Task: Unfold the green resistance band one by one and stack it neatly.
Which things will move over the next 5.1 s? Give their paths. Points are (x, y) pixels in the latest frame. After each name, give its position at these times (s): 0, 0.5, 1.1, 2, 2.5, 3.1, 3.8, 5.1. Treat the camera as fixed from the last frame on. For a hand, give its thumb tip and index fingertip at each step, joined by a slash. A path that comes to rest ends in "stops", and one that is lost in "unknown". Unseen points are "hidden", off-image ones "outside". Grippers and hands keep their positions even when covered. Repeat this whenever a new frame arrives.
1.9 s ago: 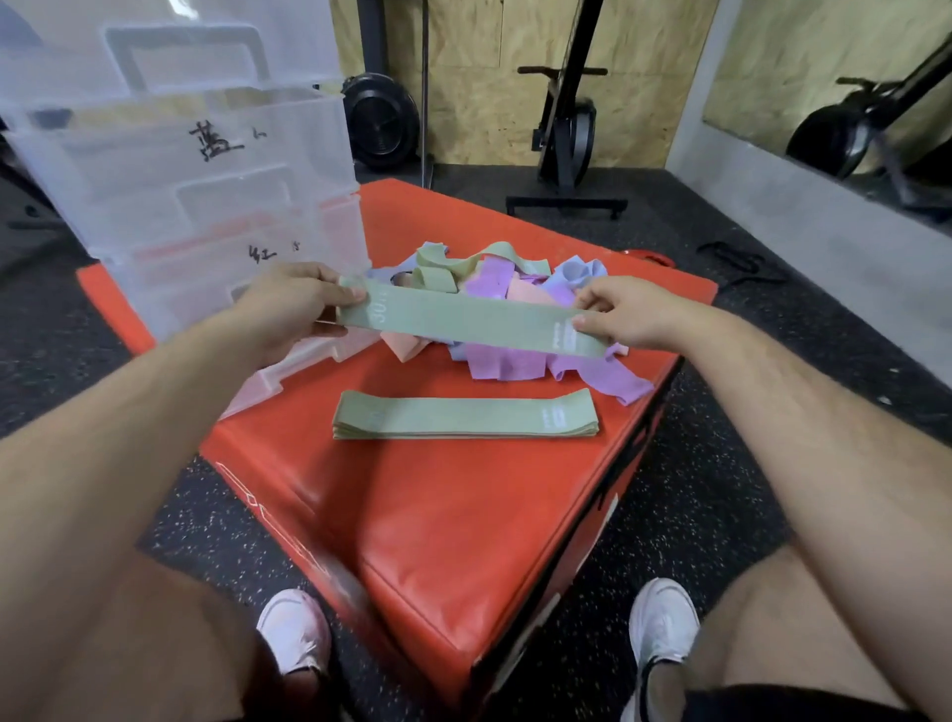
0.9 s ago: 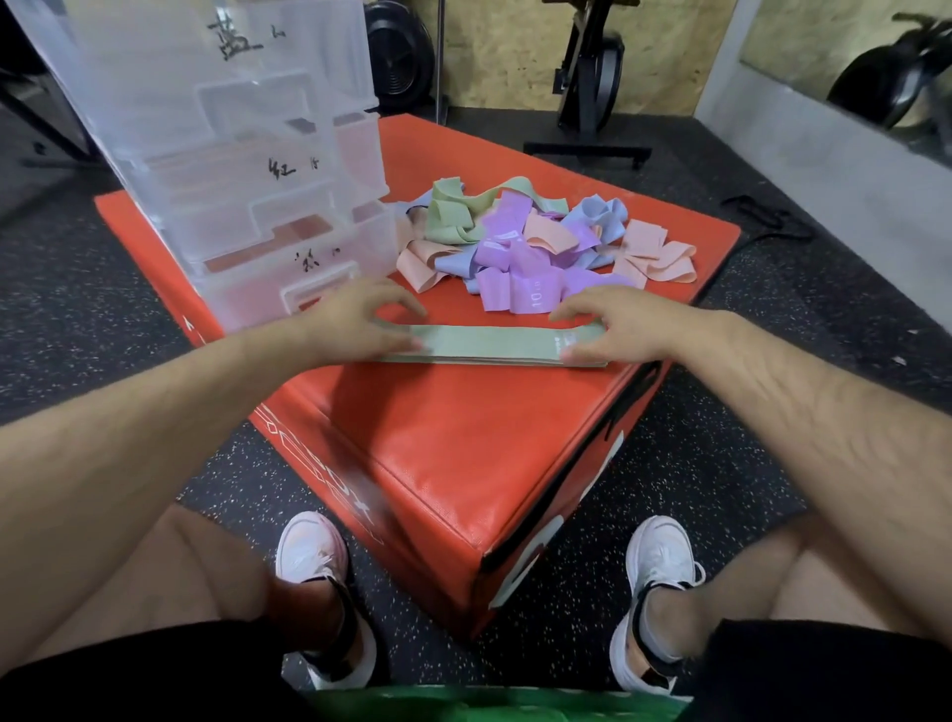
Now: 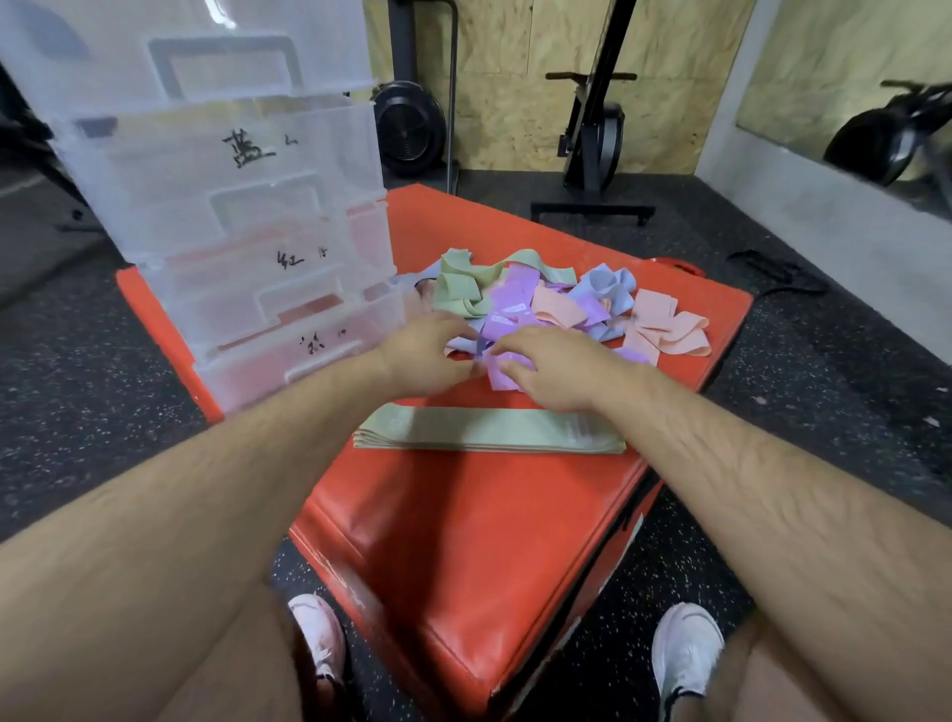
green resistance band: (458, 286) (458, 286) (475, 290) (472, 330) (470, 321) (462, 318) (455, 334) (489, 332)
left hand: (486, 366)/(469, 353) (486, 311)/(468, 339) (470, 279)/(457, 303) (454, 266)/(464, 253) (475, 251)/(474, 240) (465, 248)/(472, 240) (465, 248)/(465, 245) (376, 281)/(362, 289)
right hand: (504, 356)/(493, 354) (507, 329)/(495, 329) (523, 314)/(505, 303) (493, 291)/(490, 283) (502, 261)/(486, 266) (505, 264)/(506, 238) (477, 259)/(490, 250) (574, 356)/(587, 349)

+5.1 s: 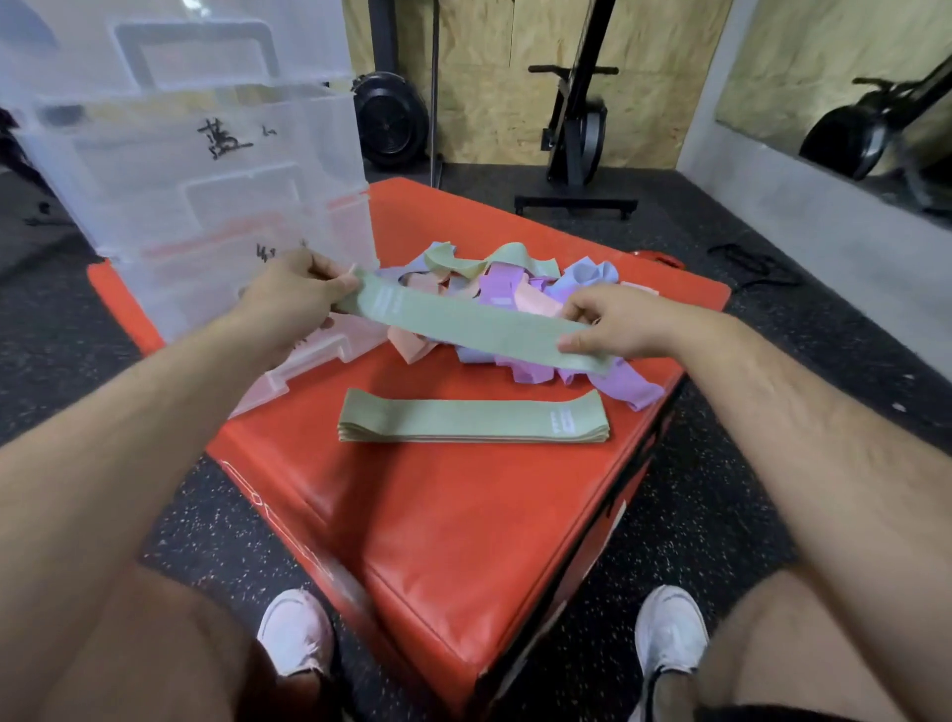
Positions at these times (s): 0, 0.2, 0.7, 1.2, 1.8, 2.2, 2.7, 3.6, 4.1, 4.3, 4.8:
green resistance band: (473, 323) (480, 361) (473, 411) (484, 416) stops
green resistance band: (503, 256) (503, 256) (503, 256) (503, 256) (503, 256) (503, 256) (494, 225) (531, 218) (522, 289) (524, 311) (482, 321)
left hand: (358, 272)/(344, 280) (357, 334)/(361, 318) (355, 399)/(361, 391) (410, 448)/(417, 415) (477, 362)/(480, 315) (500, 289)/(498, 266) (479, 277)/(479, 261) (501, 244)/(495, 235) (510, 239)/(517, 236) (511, 231)/(506, 238) (439, 264)/(455, 261)
right hand: (557, 345)/(570, 339) (594, 365)/(582, 353) (577, 412)/(577, 399) (564, 440)/(551, 410) (513, 344)/(502, 318) (512, 288)/(497, 267) (503, 256)/(495, 239) (570, 201)/(561, 150) (524, 274)/(531, 262) (507, 271)/(518, 266) (457, 288)/(453, 284)

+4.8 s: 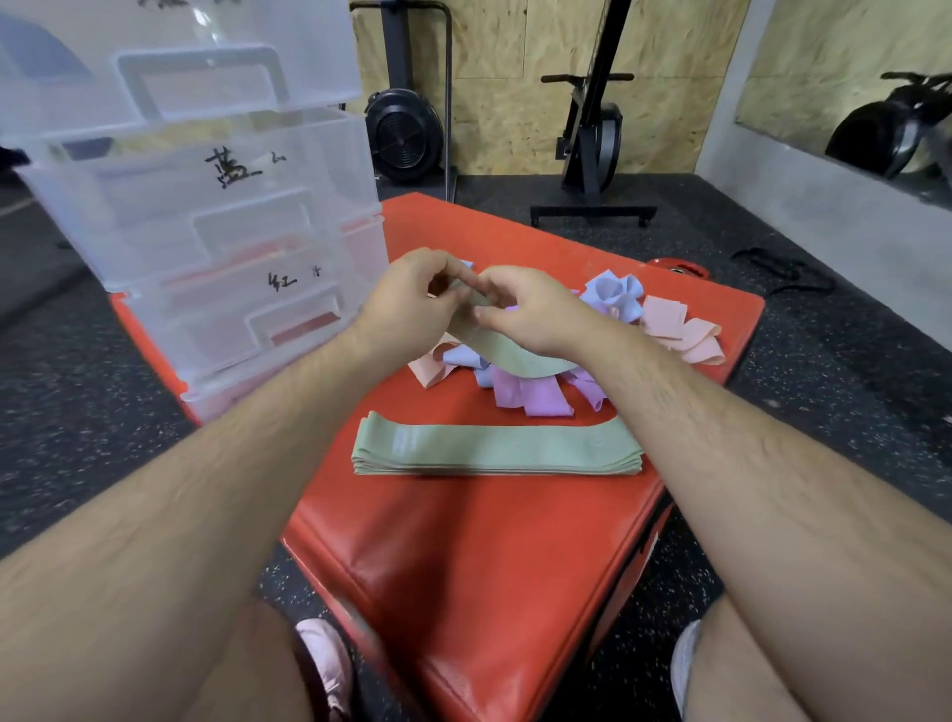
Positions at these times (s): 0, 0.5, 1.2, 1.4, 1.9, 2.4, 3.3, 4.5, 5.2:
green resistance band: (503, 348) (484, 319) (506, 426) (501, 435) (522, 443) (521, 444) hidden hidden hidden
stack of green resistance bands: (497, 451) (497, 451) (497, 451) (497, 451) (519, 452) (520, 451) (581, 445) (570, 449) (555, 453)
left hand: (457, 289)/(474, 286) (399, 266)/(411, 263) (396, 402)/(401, 401) (393, 412)/(399, 412) (457, 486)/(473, 425) (448, 480)/(461, 434) (594, 470)/(587, 432) (567, 477)/(584, 443) (596, 349)/(590, 369)
right hand: (476, 313)/(472, 309) (566, 347)/(580, 346) (612, 406)/(617, 391) (608, 409)/(617, 408) (602, 492)/(584, 426) (597, 470)/(585, 439) (619, 444)/(606, 400) (594, 438)/(602, 439) (596, 395)/(637, 401)

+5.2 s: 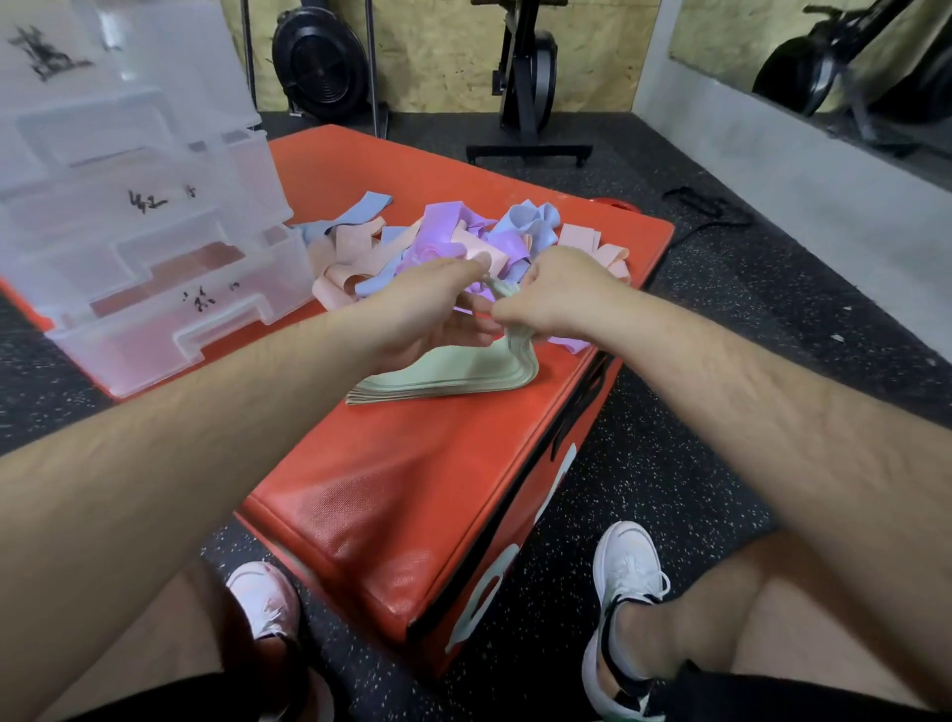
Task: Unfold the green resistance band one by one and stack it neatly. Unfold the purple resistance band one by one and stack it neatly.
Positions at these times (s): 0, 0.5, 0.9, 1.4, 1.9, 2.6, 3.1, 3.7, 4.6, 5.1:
stack of green resistance bands: (461, 369) (405, 375) (397, 370) (412, 368) (405, 366) (407, 363) (410, 361) (371, 358) (164, 343) (191, 339)
left hand: (490, 261)/(492, 286) (417, 337)/(409, 327) (374, 337)/(362, 333) (403, 359)/(401, 348) (398, 382)/(393, 344) (405, 368)/(408, 344) (411, 363)/(420, 332) (373, 379)/(373, 323) (230, 365)/(217, 323) (239, 365)/(254, 342)
right hand: (495, 308)/(530, 310) (434, 336)/(417, 326) (449, 342)/(417, 350) (458, 323)/(443, 315) (444, 367)/(463, 371) (442, 395)/(433, 327) (459, 381)/(445, 324) (418, 348)/(445, 312) (273, 318)/(259, 304) (283, 325)/(279, 323)

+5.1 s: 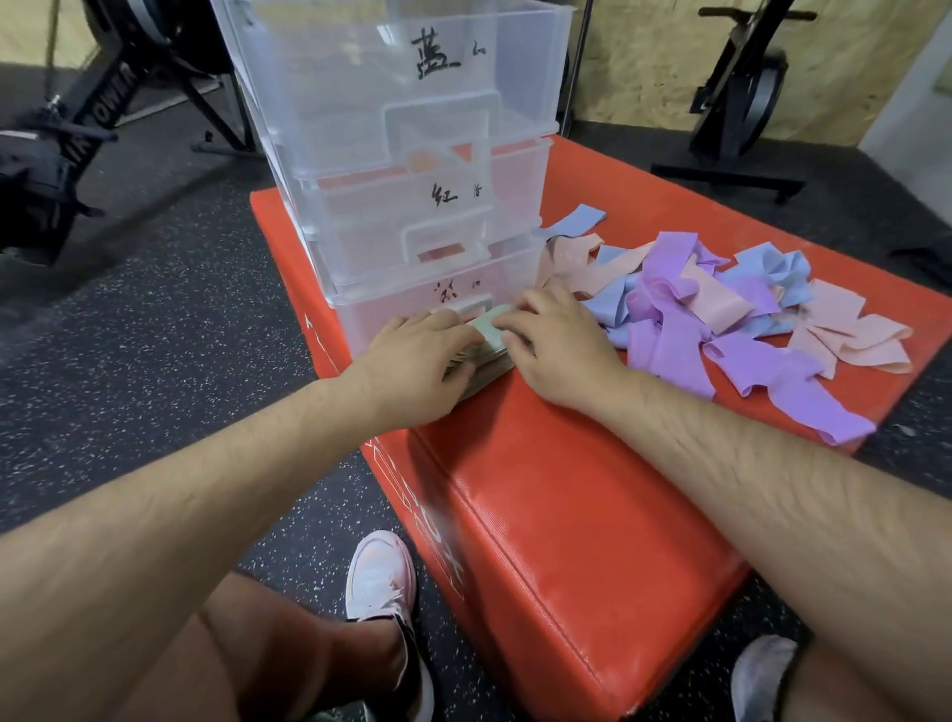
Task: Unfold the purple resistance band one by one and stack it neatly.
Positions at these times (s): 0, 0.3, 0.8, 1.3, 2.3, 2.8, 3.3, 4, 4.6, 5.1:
stack of green resistance bands: (483, 347) (520, 336) (526, 360) stops
purple resistance band: (666, 336) (666, 336) (666, 336) (680, 346) (762, 265) (696, 328) (710, 331) (672, 365) (660, 371) (663, 421)
left hand: (468, 365)/(480, 344) (497, 357)/(505, 328) (682, 374)/(691, 333) (672, 392)/(677, 366) (792, 233)/(767, 215) (687, 244)/(648, 263) (709, 262)/(707, 270) (646, 312)/(665, 291) (551, 325)/(570, 325) (520, 380)/(540, 387)
right hand: (509, 334)/(499, 329) (532, 336)/(519, 314) (724, 378)/(707, 335) (708, 406)/(700, 379) (836, 174)/(815, 199) (722, 270)/(756, 224) (723, 258)/(727, 252) (666, 331)/(626, 283) (748, 425)/(788, 416) (795, 445)/(800, 431)

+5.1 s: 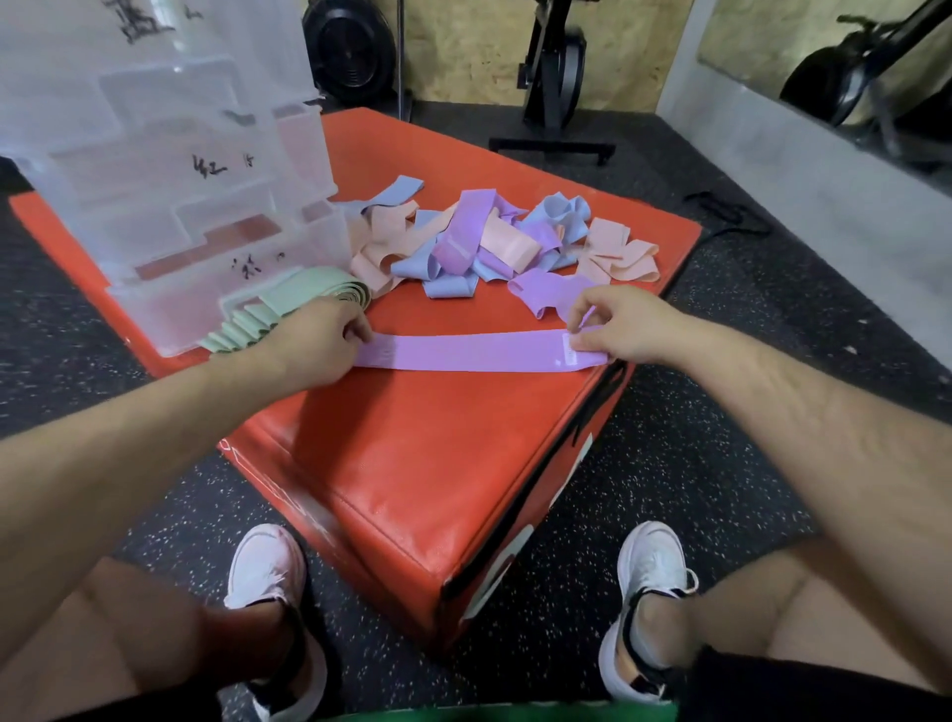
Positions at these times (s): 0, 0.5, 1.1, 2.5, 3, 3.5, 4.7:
purple resistance band: (553, 293) (553, 293) (601, 266) (388, 184) (428, 185) (460, 178) (450, 169)
left hand: (343, 339)/(365, 343) (385, 335)/(380, 344) (549, 297)/(553, 298) (395, 151)/(389, 164) (454, 182)/(432, 157) (447, 182)/(441, 160) (441, 202)/(457, 196)
right hand: (574, 346)/(574, 334) (576, 312)/(576, 320) (610, 337)/(619, 316) (440, 254)/(442, 222) (459, 144)/(477, 148) (511, 181)/(501, 139) (495, 160)/(486, 164)

